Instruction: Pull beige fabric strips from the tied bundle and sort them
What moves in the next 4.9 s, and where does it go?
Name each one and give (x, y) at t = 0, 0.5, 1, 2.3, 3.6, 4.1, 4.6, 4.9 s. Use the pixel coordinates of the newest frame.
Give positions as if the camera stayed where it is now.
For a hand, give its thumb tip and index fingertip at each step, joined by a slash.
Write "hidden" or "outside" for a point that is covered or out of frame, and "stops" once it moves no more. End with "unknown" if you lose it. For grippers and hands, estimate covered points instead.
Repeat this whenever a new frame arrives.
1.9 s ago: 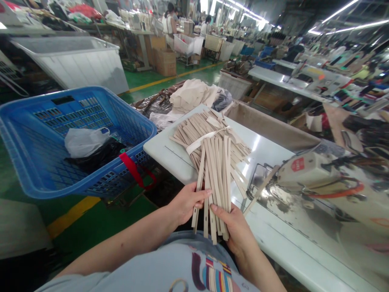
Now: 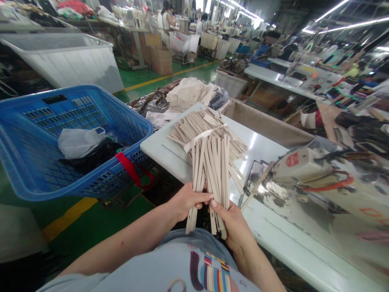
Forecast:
bunch of beige fabric strips: (210, 184) (210, 185) (209, 186) (210, 187) (209, 188) (207, 188) (208, 189) (204, 189)
right hand: (211, 201)/(210, 196) (213, 200)/(214, 201) (214, 197)/(211, 197) (214, 202)/(214, 196) (219, 197)/(216, 197) stops

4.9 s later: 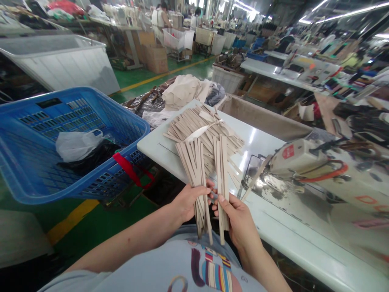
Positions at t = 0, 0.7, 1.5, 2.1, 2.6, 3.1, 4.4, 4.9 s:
bunch of beige fabric strips: (201, 185) (203, 184) (200, 184) (189, 179) (194, 177) (186, 176) hidden hidden
left hand: (213, 190)/(212, 186) (216, 191)/(214, 188) (213, 193)/(212, 189) (199, 181)/(199, 180) (205, 178)/(207, 165) (193, 168)/(192, 169) outside unknown
right hand: (218, 194)/(215, 192) (218, 195)/(215, 197) (212, 198)/(211, 206) (229, 173)/(232, 168) (225, 173)/(224, 169) (222, 177)/(219, 171) unknown

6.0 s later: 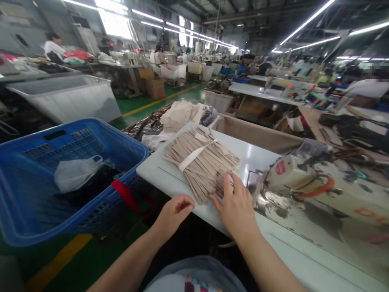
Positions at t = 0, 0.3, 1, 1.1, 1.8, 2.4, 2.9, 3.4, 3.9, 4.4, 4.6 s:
bunch of beige fabric strips: hidden hidden hidden hidden (216, 176) (225, 188) (216, 203) (213, 207) stops
left hand: (194, 206)/(195, 207) (180, 201)/(181, 200) (196, 204)/(198, 185) (196, 205)/(199, 187) (210, 197)/(209, 180) (208, 197)/(209, 188) (215, 204)/(214, 202) (203, 210)/(208, 204) (208, 207)/(208, 205) (217, 213)/(212, 209) (215, 214)/(211, 209)
right hand: (217, 194)/(224, 175) (228, 197)/(226, 177) (198, 186)/(202, 171) (199, 187)/(201, 175) (213, 180)/(215, 181) (227, 210)/(225, 206) (213, 220)/(214, 214) (212, 222)/(211, 218) (212, 222)/(212, 220) (215, 222)/(214, 215) (215, 222)/(215, 216)

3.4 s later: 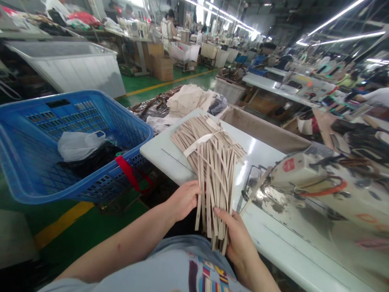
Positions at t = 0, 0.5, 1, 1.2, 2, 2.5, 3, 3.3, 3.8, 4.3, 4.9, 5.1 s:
left hand: (205, 194)/(211, 190) (210, 192)/(210, 191) (219, 199)/(214, 195) (217, 199)/(213, 195) (221, 196)/(217, 196) (216, 195)/(215, 195) (218, 195)/(214, 197) (212, 196)/(214, 194) (223, 196)/(217, 196) (224, 198)/(218, 197) (215, 196)/(215, 197) (222, 196)/(217, 197)
right hand: (213, 206)/(212, 203) (213, 206)/(213, 204) (216, 206)/(215, 201) (216, 207)/(216, 201) (218, 207)/(217, 199) (221, 206)/(221, 205) (220, 206)/(219, 204) (221, 205)/(219, 203) (220, 205)/(218, 203) (220, 205)/(218, 206) (222, 204)/(220, 203) (220, 207)/(220, 205)

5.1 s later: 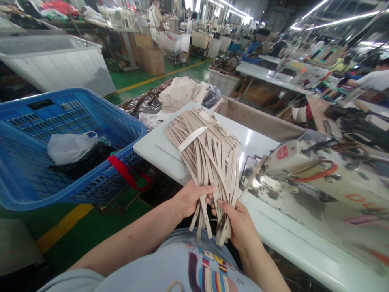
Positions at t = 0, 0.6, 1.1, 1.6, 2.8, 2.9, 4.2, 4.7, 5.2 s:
bunch of beige fabric strips: (211, 187) (211, 187) (209, 190) (211, 192) (206, 190) (205, 190) (202, 190) (187, 184) (176, 182)
left hand: (217, 188)/(212, 189) (211, 190)/(210, 188) (220, 186)/(211, 191) (219, 192)/(212, 189) (212, 190)/(214, 188) (212, 188)/(213, 188) (214, 196)/(215, 189) (196, 187)/(197, 185) (184, 174)/(182, 171)
right hand: (216, 199)/(216, 196) (220, 197)/(218, 197) (211, 203)/(211, 203) (215, 200)/(213, 197) (223, 197)/(219, 201) (224, 196)/(221, 205) (211, 200)/(206, 197) (213, 183)/(209, 190) (215, 175)/(215, 171)

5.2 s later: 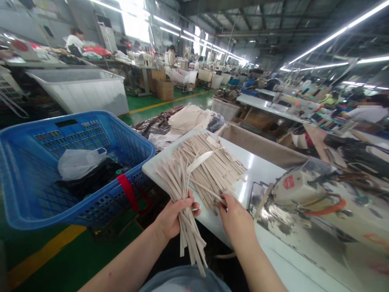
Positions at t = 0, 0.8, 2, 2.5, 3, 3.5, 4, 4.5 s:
bunch of beige fabric strips: (184, 208) (181, 207) (195, 207) (195, 208) (196, 208) stops
small bunch of beige fabric strips: hidden (217, 174) (216, 208) (216, 209) (216, 210) (215, 209) (210, 204) hidden
left hand: (193, 200)/(191, 196) (187, 201)/(185, 200) (207, 205)/(207, 202) (208, 204)/(210, 208) (209, 203)/(210, 206) (209, 204)/(207, 208) (208, 206)/(208, 207) (204, 206)/(206, 204)
right hand: (222, 202)/(222, 197) (217, 191)/(225, 179) (215, 224)/(216, 230) (217, 220)/(216, 220) (216, 219)/(215, 222) (214, 219)/(213, 222) (211, 217)/(212, 233) (232, 206)/(230, 207)

